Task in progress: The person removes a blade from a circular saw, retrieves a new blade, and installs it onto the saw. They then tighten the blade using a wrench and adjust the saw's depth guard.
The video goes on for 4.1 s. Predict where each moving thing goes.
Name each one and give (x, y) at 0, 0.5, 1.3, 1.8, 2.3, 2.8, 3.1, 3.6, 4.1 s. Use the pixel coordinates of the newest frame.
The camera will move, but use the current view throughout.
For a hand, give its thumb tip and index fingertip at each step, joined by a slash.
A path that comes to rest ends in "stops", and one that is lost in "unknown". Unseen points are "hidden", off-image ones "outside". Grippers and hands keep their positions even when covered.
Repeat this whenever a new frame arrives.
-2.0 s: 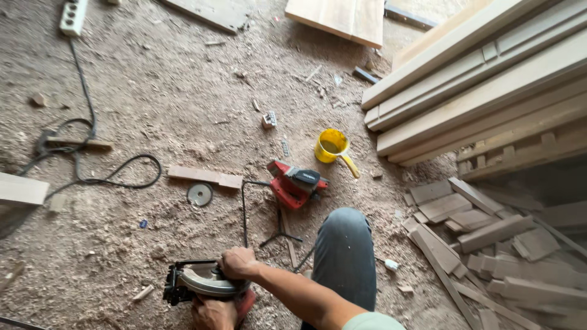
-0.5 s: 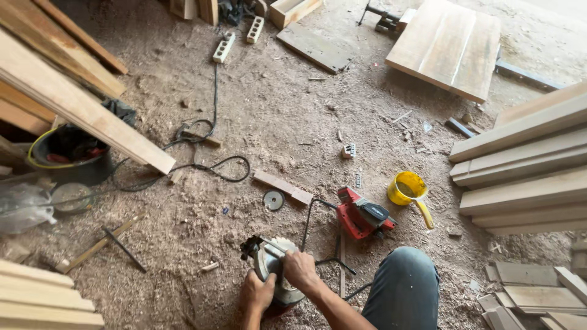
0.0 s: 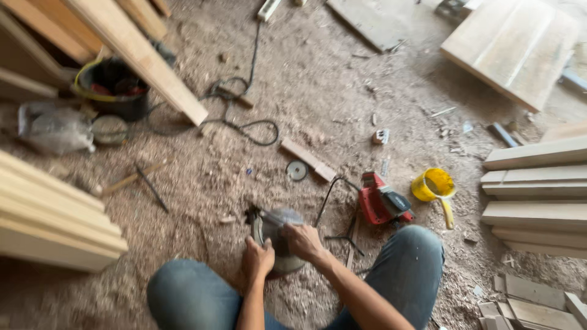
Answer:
circular saw: (278, 242) (268, 243) stops
toothed saw blade: (287, 227) (273, 228) (268, 233) stops
left hand: (269, 238)/(248, 235) (255, 240)/(241, 244) (254, 248)/(227, 214) (254, 247)/(228, 222) (251, 241)/(232, 229) (241, 239)/(231, 231) stops
right hand: (287, 227)/(286, 230) (273, 233)/(277, 228) (275, 234)/(268, 228) (278, 237)/(265, 228) (274, 236)/(266, 228) stops

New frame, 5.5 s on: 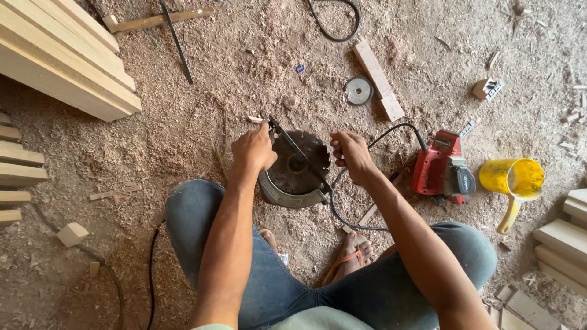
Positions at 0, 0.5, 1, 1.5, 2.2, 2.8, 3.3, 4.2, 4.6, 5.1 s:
toothed saw blade: (299, 162) (298, 162) (322, 145) (374, 113) (396, 89) (391, 91) stops
black flange washer: (296, 164) (296, 164) (318, 147) (370, 111) (395, 82) stops
small black bolt: (334, 139) hidden hidden hidden hidden hidden (398, 95) (397, 86) (390, 86) (390, 86)
left hand: (265, 153)/(262, 134) (268, 154)/(261, 120) (269, 154)/(262, 119) (268, 155)/(263, 119) (268, 157)/(261, 122) (265, 151)/(262, 118) (265, 151)/(264, 116) (268, 153)/(268, 118) (271, 150)/(271, 116) (272, 148)/(267, 112)
right hand: (336, 135)/(331, 143) (320, 156)/(314, 159) (350, 142)/(342, 142) (387, 126)/(383, 127) (400, 105)/(394, 106) (356, 144)/(352, 140) (393, 102)/(397, 97) (394, 96)/(396, 87) (360, 122)/(359, 119) (327, 162)/(325, 159)

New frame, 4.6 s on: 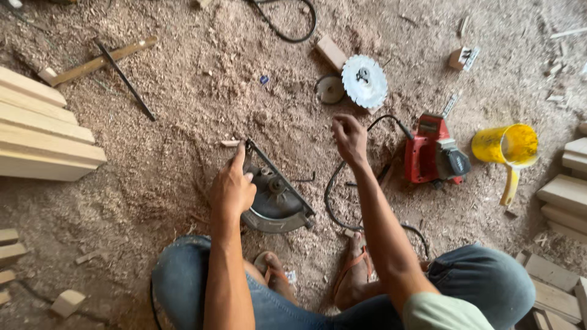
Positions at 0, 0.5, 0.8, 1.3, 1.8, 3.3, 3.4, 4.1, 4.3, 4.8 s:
circular saw: (273, 195) (270, 197) (271, 200) (274, 201) (280, 190) hidden hidden hidden hidden (312, 186)
L-shaped hex key: (305, 180) (305, 180) (304, 183) (325, 189) (352, 196) outside outside outside outside outside
left hand: (248, 179)/(240, 143) (249, 176)/(235, 140) (249, 179)/(226, 147) (251, 181)/(230, 152) (272, 160)/(251, 150) unknown
right hand: (337, 123)/(336, 120) (311, 177)/(308, 173) (312, 186)/(309, 183) (306, 183)/(319, 185) (360, 202)/(352, 214) outside outside outside outside outside

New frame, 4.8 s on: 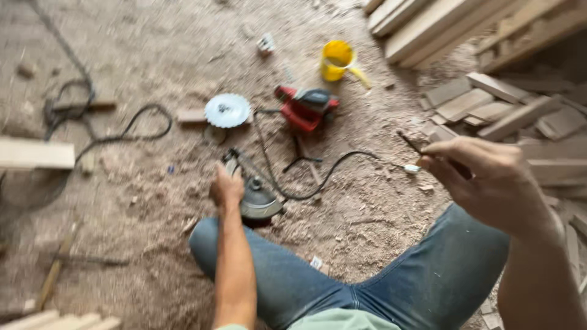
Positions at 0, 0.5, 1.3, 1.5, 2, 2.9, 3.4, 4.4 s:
circular saw: (252, 193) (240, 208) (233, 204) (232, 205) (234, 207) (231, 209) stops
small smooth metal disc: (215, 134) (215, 134) (215, 134) (212, 138) (205, 153) (233, 175) (234, 187) (228, 202)
L-shaped hex key: (410, 143) (317, 164) (258, 177) stops
left hand: (239, 170)/(222, 169) (218, 189)/(194, 189) (202, 199)/(190, 203) (202, 203)/(193, 205) (206, 205)/(206, 211) (206, 209)/(204, 210) (207, 209)/(193, 214) (224, 211)/(215, 215)
right hand: (424, 170)/(423, 160) (307, 155)/(314, 160) (221, 142)/(211, 136) (216, 140)/(199, 134) (203, 148)/(210, 146) (237, 165)/(238, 174) (236, 176)/(239, 186) (235, 188)/(238, 191)

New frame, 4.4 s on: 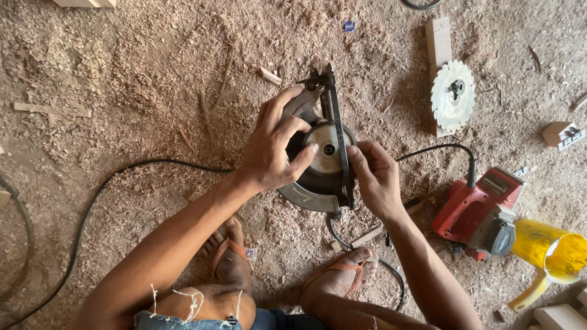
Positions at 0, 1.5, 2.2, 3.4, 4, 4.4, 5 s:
black flange washer: (457, 87) (457, 87) (459, 88) (392, 178) (329, 160) (324, 151) (324, 151)
left hand: (313, 145)/(302, 130) (309, 131)/(310, 108) (314, 136)/(314, 110) (315, 149)/(315, 134) (312, 147)/(321, 132) (312, 148)/(316, 132) (317, 158)/(319, 132)
right hand: (352, 153)/(345, 156) (466, 97)/(460, 100) (462, 94)/(462, 91) (396, 190)/(398, 164) (332, 169)/(337, 146) (328, 159)/(331, 137) (327, 162)/(330, 139)

